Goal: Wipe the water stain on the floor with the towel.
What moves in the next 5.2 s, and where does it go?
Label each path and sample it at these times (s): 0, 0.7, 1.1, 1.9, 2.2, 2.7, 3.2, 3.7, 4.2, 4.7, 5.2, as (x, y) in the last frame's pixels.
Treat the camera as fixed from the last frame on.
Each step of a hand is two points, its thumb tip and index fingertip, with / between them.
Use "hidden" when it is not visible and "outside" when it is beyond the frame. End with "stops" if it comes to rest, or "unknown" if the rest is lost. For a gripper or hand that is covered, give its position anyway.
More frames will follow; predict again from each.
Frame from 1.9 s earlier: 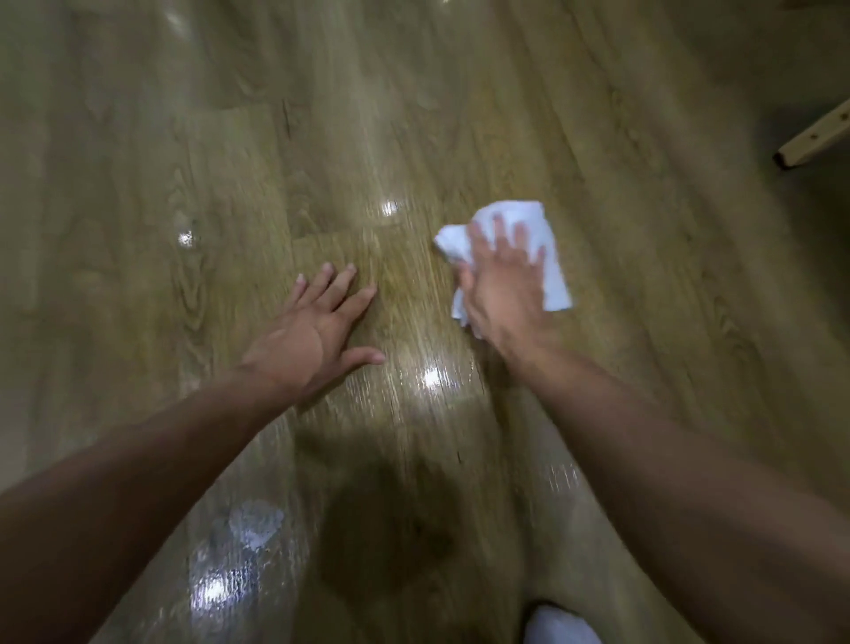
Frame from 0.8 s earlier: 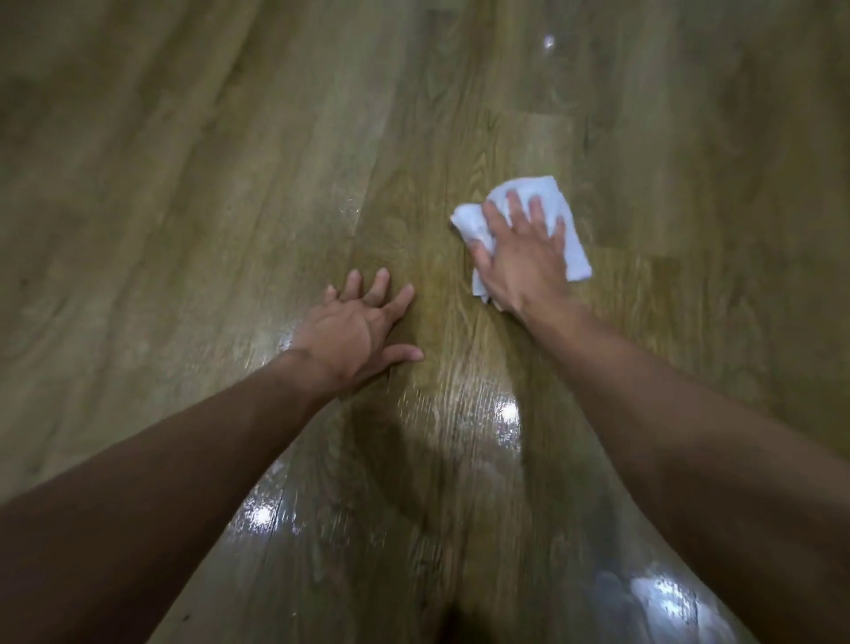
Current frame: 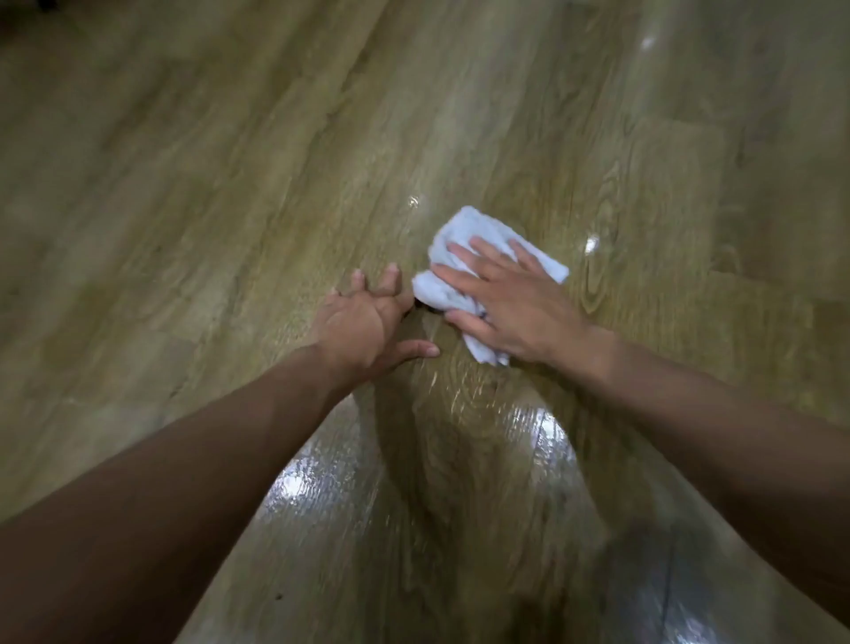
white towel: (483, 275) (419, 219) (350, 241) (225, 212) (238, 202) (214, 236) (173, 267) (145, 318) (125, 357) (62, 472) (53, 640)
left hand: (437, 347)/(419, 284) (337, 326)/(310, 278) (229, 288)/(243, 272) (104, 289)/(113, 254) (93, 282)/(99, 260) (111, 292)/(115, 270) (99, 348)/(86, 337) (41, 430)/(63, 408) (15, 483)/(27, 444) outside (0, 523)/(4, 457)
right hand: (445, 311)/(432, 264) (373, 236)/(379, 200) (325, 276)/(314, 239) (184, 236)/(185, 201) (194, 216)/(200, 187) (173, 256)/(174, 225) (144, 299)/(130, 270) (116, 353)/(102, 324) (105, 399)/(81, 368) (61, 519)/(17, 506) outside

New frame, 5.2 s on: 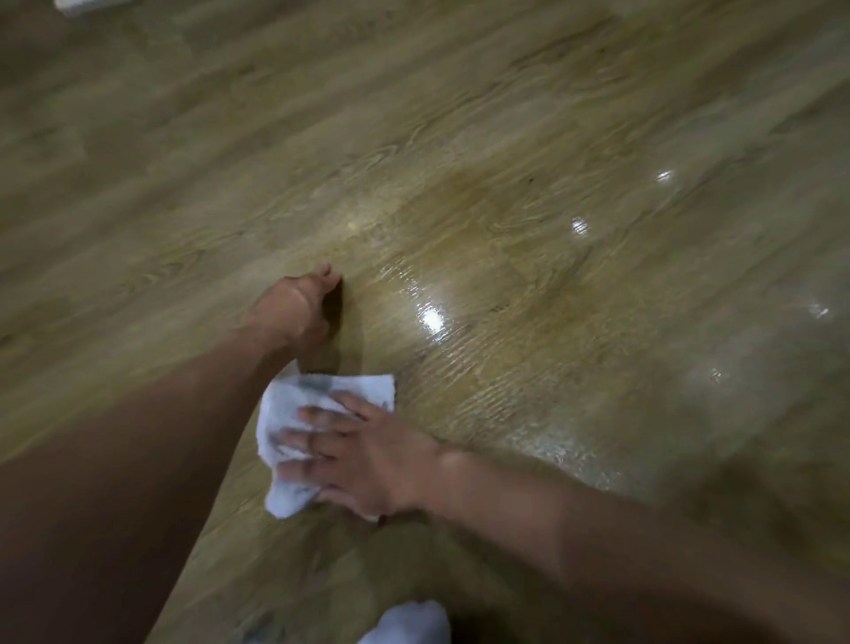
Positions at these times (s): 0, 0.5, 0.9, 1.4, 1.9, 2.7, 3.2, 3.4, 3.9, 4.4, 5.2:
white towel: (323, 436) (436, 358) (672, 265) (569, 357) (502, 413) (559, 414) (489, 597) (696, 421) (585, 576) (673, 573) (668, 574)
left hand: (318, 320)/(336, 271) (382, 323)/(391, 287) (446, 317)/(451, 293) (469, 328)/(452, 309) (455, 351)/(454, 311) (437, 370)/(437, 325) (440, 374)/(435, 325) (500, 403)/(494, 370) (604, 436)/(520, 367) (596, 435)/(524, 364) (607, 441)/(589, 401)
right hand: (323, 489)/(292, 461) (402, 397)/(385, 357) (626, 269)/(619, 243) (564, 391)/(534, 352) (497, 467)/(467, 431) (550, 455)/(526, 407) outside/(465, 631) (658, 448)/(644, 400) outside/(559, 609) (660, 642)/(625, 581) (666, 631)/(632, 578)

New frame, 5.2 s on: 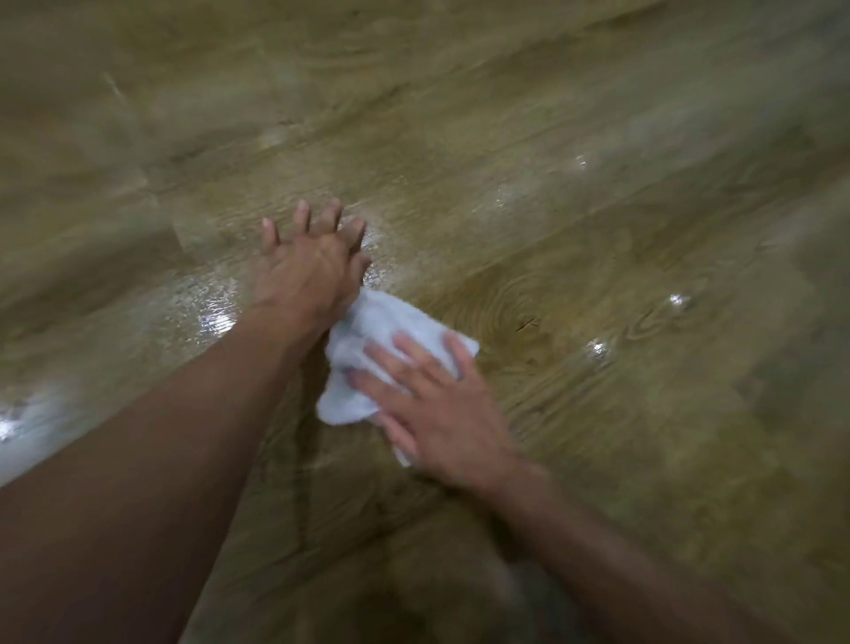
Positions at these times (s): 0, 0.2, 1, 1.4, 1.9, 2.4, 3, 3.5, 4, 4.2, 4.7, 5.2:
white towel: (394, 365) (637, 252) (631, 341) (667, 319) (463, 522) (565, 440) (562, 408) (402, 613) (390, 564) outside outside (468, 562)
left hand: (364, 251)/(360, 219) (359, 260)/(358, 222) (485, 341)/(508, 302) (487, 327)/(487, 320) (474, 337)/(487, 319) (446, 414)/(469, 362) (396, 428)/(431, 367) (393, 438)/(427, 374) (283, 509)/(297, 448) (255, 566)/(262, 505) (217, 611)/(246, 539) (307, 596)/(265, 544)
right hand: (384, 411)/(361, 365) (604, 257)/(619, 223) (584, 338)/(613, 290) (624, 328)/(635, 286) (435, 585)/(415, 522) (523, 448)/(531, 410) (528, 417)/(529, 381) outside/(356, 621) (345, 628)/(341, 554) outside outside (426, 597)/(410, 535)

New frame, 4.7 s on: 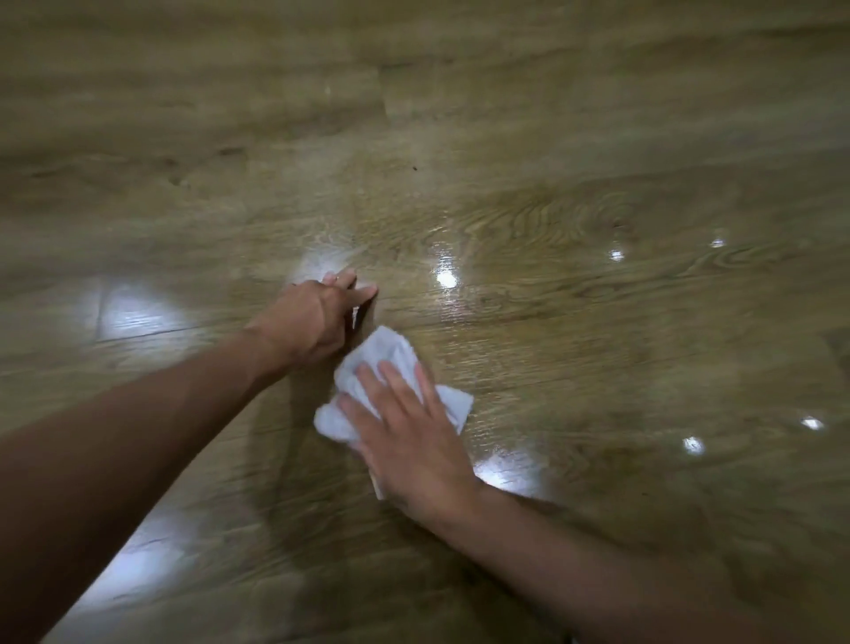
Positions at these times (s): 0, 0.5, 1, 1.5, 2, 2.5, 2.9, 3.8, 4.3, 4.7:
white towel: (390, 402) (525, 357) (655, 365) (769, 395) (704, 490) (722, 524) outside (563, 531) (538, 549) (680, 549)
left hand: (348, 312)/(374, 288) (408, 322)/(386, 291) (495, 333)/(485, 304) (539, 338)/(527, 307) (652, 398)/(671, 367) (634, 396)/(677, 364) (646, 422)/(675, 381) (589, 436)/(605, 392) stops
right hand: (359, 434)/(349, 394) (485, 370)/(486, 324) (618, 357)/(623, 320) (733, 395)/(741, 354) (668, 518)/(666, 464) (673, 551)/(691, 484) outside (537, 570)/(522, 509) (506, 585)/(492, 534) (641, 573)/(645, 520)

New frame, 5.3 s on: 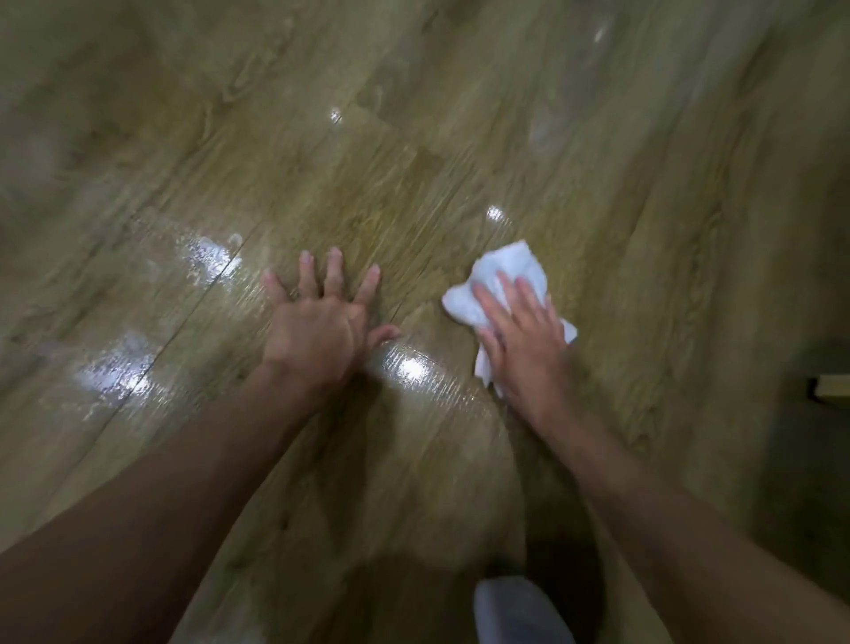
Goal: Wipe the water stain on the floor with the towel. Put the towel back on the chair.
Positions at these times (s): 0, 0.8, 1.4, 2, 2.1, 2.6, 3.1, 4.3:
white towel: (509, 308) (613, 245) (649, 347) (345, 611) (350, 595) (532, 363) (513, 391) hidden
left hand: (396, 320)/(369, 257) (450, 326)/(465, 277) (478, 342)/(495, 279) (497, 373)/(502, 279) (495, 372)/(500, 279) (508, 312)/(494, 282) (494, 329)/(485, 288) unknown
right hand: (481, 325)/(476, 285) (589, 240)/(591, 210) (627, 348)/(625, 313) outside outside/(300, 636) (512, 373)/(505, 336) (465, 390)/(479, 364) unknown

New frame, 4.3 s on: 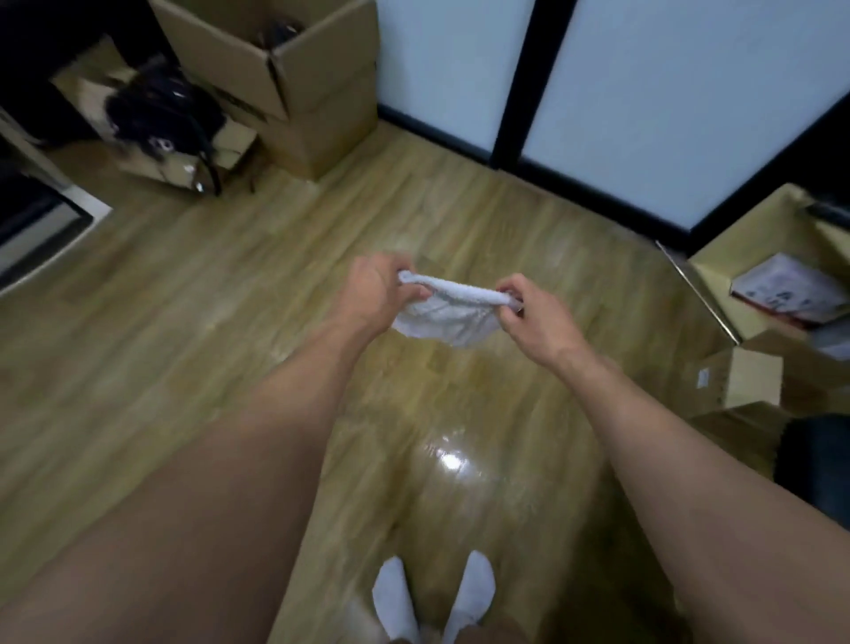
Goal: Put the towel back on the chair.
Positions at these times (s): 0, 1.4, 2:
white towel: (453, 308) outside outside
left hand: (427, 287)/(409, 288) outside outside
right hand: (499, 304)/(495, 295) outside outside

